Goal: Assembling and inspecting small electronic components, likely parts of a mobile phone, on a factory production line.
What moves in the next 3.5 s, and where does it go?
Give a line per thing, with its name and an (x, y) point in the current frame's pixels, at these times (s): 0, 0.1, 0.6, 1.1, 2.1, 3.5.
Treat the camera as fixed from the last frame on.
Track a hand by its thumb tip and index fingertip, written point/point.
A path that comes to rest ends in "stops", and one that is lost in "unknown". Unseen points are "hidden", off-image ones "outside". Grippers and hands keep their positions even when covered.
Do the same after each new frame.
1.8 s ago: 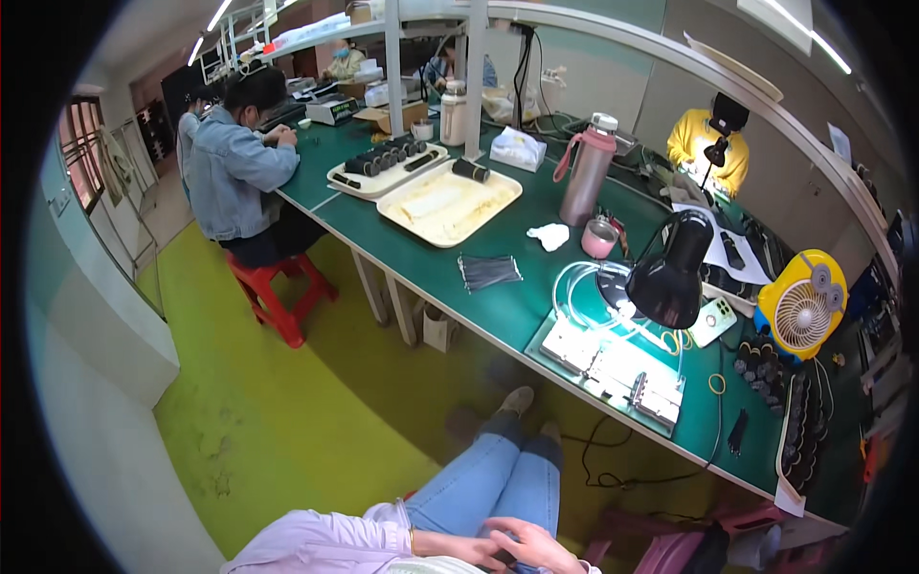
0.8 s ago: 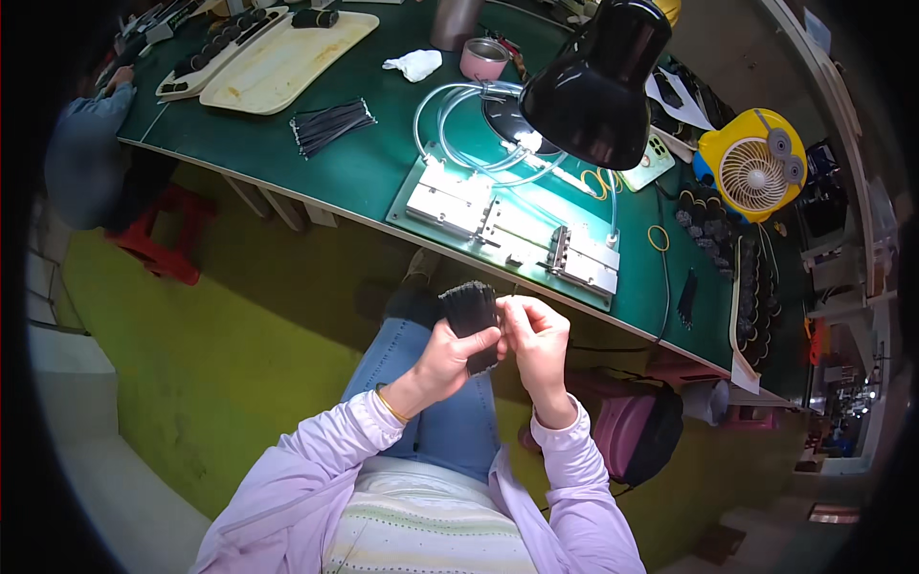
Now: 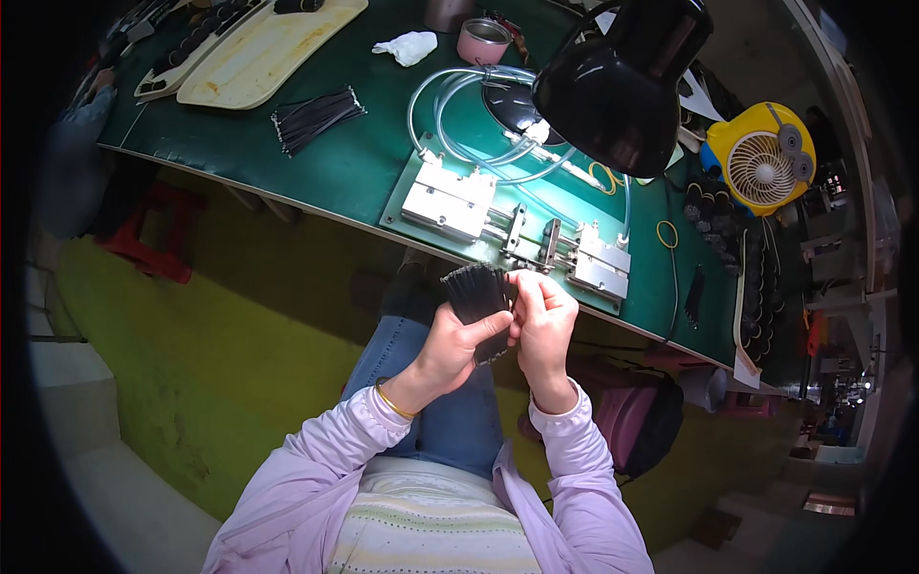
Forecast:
right hand: (525, 274)/(507, 279) (525, 275)/(507, 280) (527, 269)/(510, 277) (504, 287)/(494, 301) (525, 274)/(506, 279) (527, 273)/(509, 278)

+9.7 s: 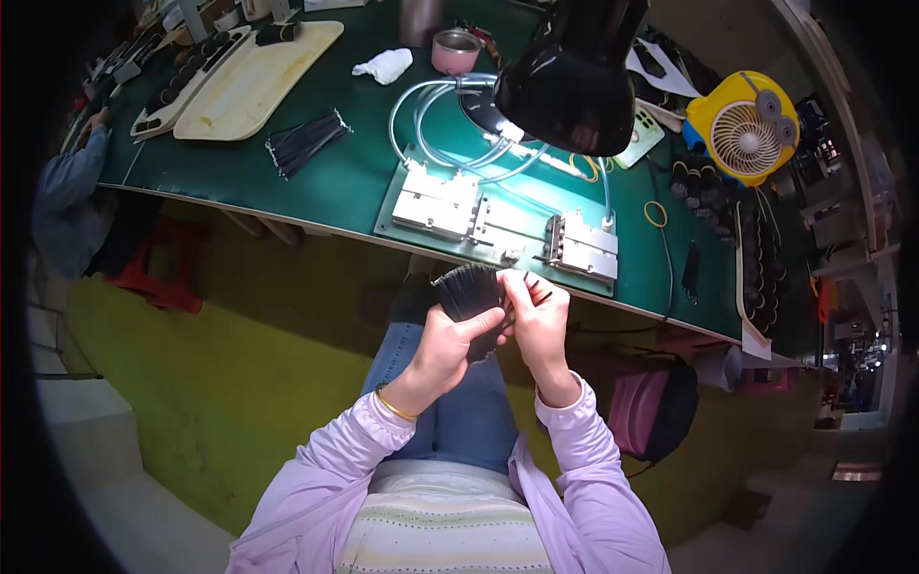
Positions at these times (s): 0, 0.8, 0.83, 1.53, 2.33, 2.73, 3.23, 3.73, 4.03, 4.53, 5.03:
right hand: (511, 272)/(495, 283) (515, 266)/(498, 280) (516, 266)/(499, 279) (514, 270)/(499, 277) (517, 264)/(501, 282) (517, 268)/(502, 281) (517, 266)/(501, 274) (517, 266)/(504, 278) (513, 269)/(498, 280) (517, 271)/(503, 281) (524, 267)/(514, 291)

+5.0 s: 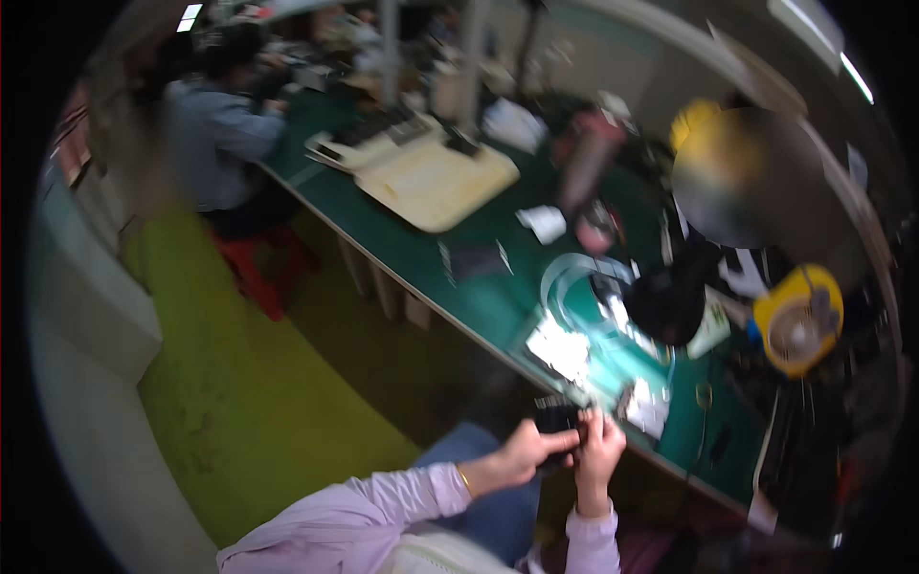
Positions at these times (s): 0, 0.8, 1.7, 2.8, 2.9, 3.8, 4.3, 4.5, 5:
bundle of short black wires: (557, 428) (553, 450) (539, 445) (544, 446) (547, 450) (546, 460) (548, 433) stops
left hand: (573, 438)/(577, 429) (564, 456)/(568, 454) (559, 457)/(563, 450) (563, 450)/(567, 441) (565, 452)/(569, 444) (563, 465)/(566, 458) (567, 437)/(571, 429) (570, 439)/(572, 429) (572, 433)/(575, 423)

